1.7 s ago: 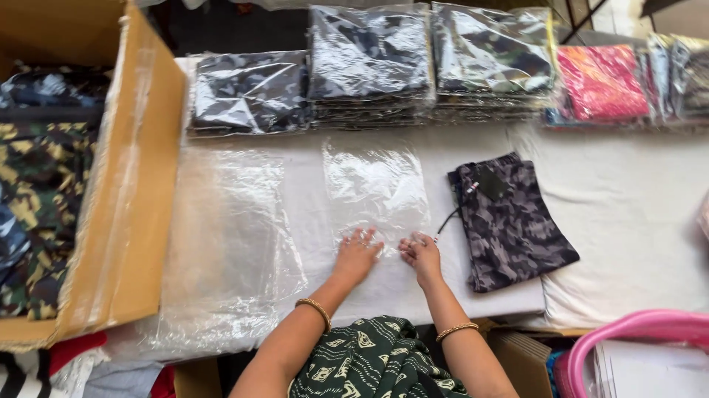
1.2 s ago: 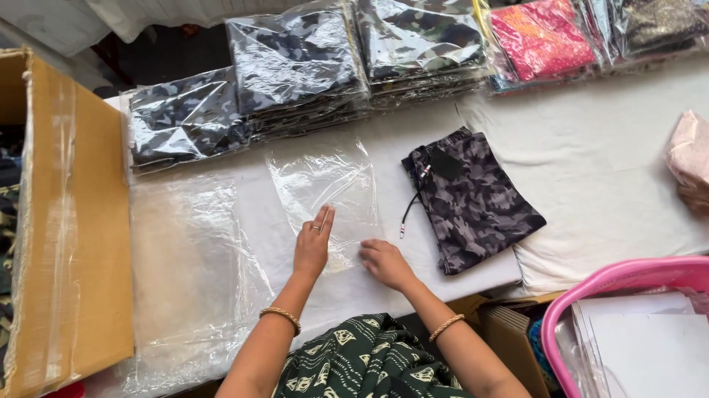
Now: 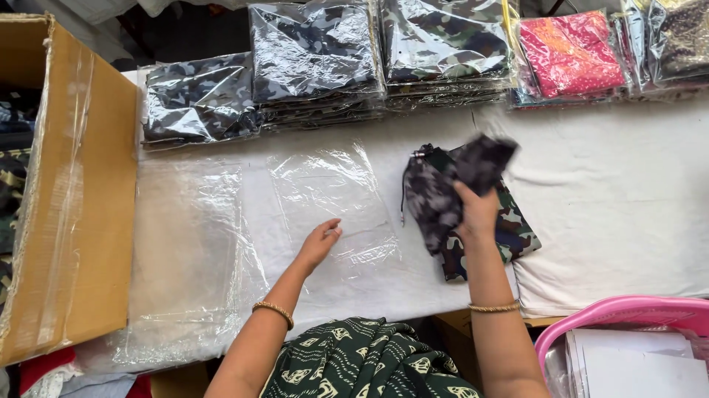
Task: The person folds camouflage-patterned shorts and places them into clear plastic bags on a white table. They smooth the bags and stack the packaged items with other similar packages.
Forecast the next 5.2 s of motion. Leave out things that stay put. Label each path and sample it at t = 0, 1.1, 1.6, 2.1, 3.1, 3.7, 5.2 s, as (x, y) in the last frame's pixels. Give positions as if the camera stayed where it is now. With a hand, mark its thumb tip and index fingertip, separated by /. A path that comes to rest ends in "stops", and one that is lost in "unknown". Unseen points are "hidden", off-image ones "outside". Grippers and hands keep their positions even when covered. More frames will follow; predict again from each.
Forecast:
grey-purple camouflage shorts: (456, 186) (349, 222) (354, 222) (320, 211) (352, 210) (344, 207) (305, 206)
left hand: (342, 232)/(341, 220) (261, 228)/(279, 220) (305, 225)/(299, 229) (256, 223)/(253, 214) (249, 225)/(244, 218) (250, 224)/(245, 219) (278, 235)/(266, 232)
right hand: (456, 184)/(468, 169) (298, 250)/(309, 217) (317, 242)/(314, 222) (376, 196)/(379, 176) (348, 212)/(337, 197) (419, 181)/(429, 166) (347, 187)/(351, 168)

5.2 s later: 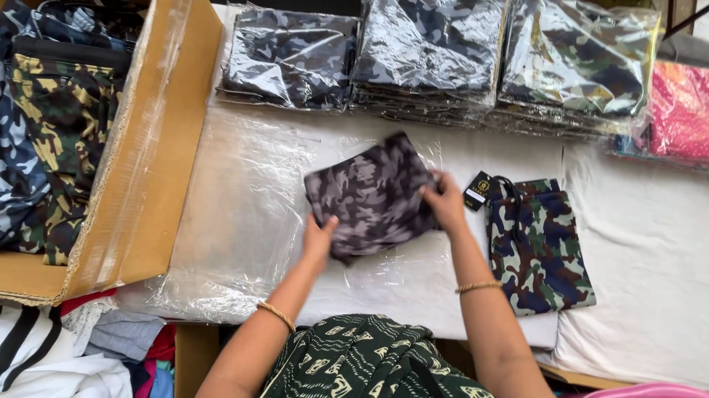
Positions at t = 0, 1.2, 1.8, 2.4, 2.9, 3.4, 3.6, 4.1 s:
grey-purple camouflage shorts: (372, 198) (403, 203) (413, 198) (426, 271) (397, 288) (434, 259) (429, 254) (396, 288)
clear plastic bag: (385, 201) (385, 201) (385, 201) (409, 197) (396, 193) (391, 192) stops
left hand: (337, 219)/(323, 211) (363, 233)/(345, 217) (403, 268)/(406, 242) (379, 252)/(396, 241) (387, 219)/(390, 213) (390, 251)/(402, 239) (380, 250)/(388, 246) (385, 242)/(391, 240)
right hand: (421, 190)/(429, 172) (419, 224)/(427, 217) (403, 214)/(414, 202) (458, 308)/(439, 291) (449, 323)/(421, 314) (470, 307)/(455, 291) (463, 294)/(446, 279) (443, 309)/(424, 304)

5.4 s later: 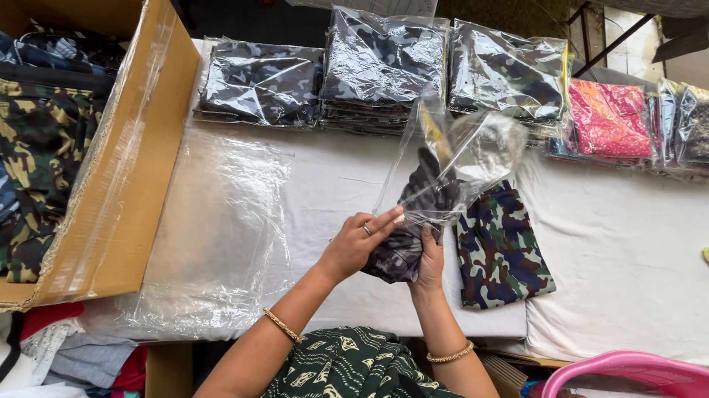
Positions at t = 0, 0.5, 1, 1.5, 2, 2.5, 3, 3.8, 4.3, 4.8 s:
grey-purple camouflage shorts: (412, 219) (413, 229) (393, 230) (401, 220) (384, 222) (379, 205) (371, 210) (368, 209) (371, 212) (367, 219)
clear plastic bag: (427, 166) (425, 205) (397, 192) (405, 215) (383, 213) (381, 207) (377, 212) (372, 209) (375, 209) (373, 219)
left hand: (373, 240)/(400, 220) (360, 295)/(376, 275) (385, 278)/(395, 237) (419, 259)/(435, 251) (377, 263)/(390, 252) (413, 283)/(429, 272) (390, 276)/(416, 258) (400, 262)/(399, 235) (398, 282)/(403, 247) (400, 289)/(404, 256)
right hand: (427, 223)/(420, 211) (429, 227)/(430, 220) (391, 239)/(394, 230) (395, 236)/(394, 225) (385, 239)/(385, 229) (386, 236)/(383, 227) (402, 221)/(404, 200) (382, 197)/(395, 191) (389, 177)/(416, 174) (387, 187)/(394, 172)

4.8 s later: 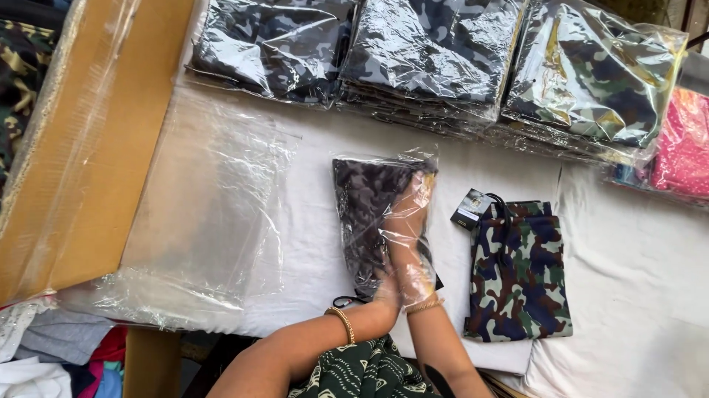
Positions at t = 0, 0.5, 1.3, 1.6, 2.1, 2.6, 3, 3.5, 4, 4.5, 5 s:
left hand: (403, 304)/(414, 269) (389, 293)/(403, 276) (402, 291)/(414, 263) (392, 286)/(404, 266) (391, 283)/(403, 261) (389, 285)/(412, 266) (367, 332)/(366, 317) (368, 331)/(370, 317) (358, 302)/(375, 284) (358, 305)/(365, 287) (351, 328)/(365, 292)
right hand: (411, 194)/(422, 177) (388, 191)/(400, 173) (401, 178)/(423, 154) (402, 197)/(406, 173) (398, 184)/(429, 168) (397, 184)/(425, 166) (388, 296)/(391, 265) (395, 270)/(399, 244) (384, 296)/(383, 262) (376, 286)/(375, 264) (377, 262)/(379, 238)

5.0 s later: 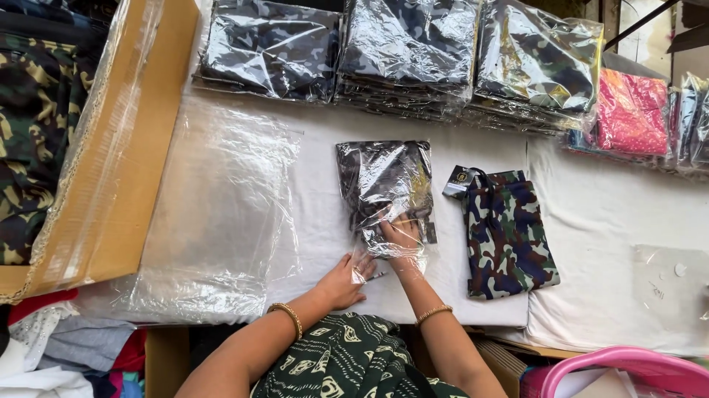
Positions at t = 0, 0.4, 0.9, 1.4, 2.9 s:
clear plastic bag: (387, 207) (392, 204) (390, 198) (391, 203) (395, 194)
left hand: (365, 297)/(373, 262) (359, 306)/(366, 293) (358, 231)/(347, 229) (366, 233)/(352, 218) (396, 262)/(420, 249)
right hand: (380, 235)/(379, 212) (377, 239)/(377, 212) (400, 243)/(422, 224) (424, 269)/(443, 248) (406, 270)/(399, 270)

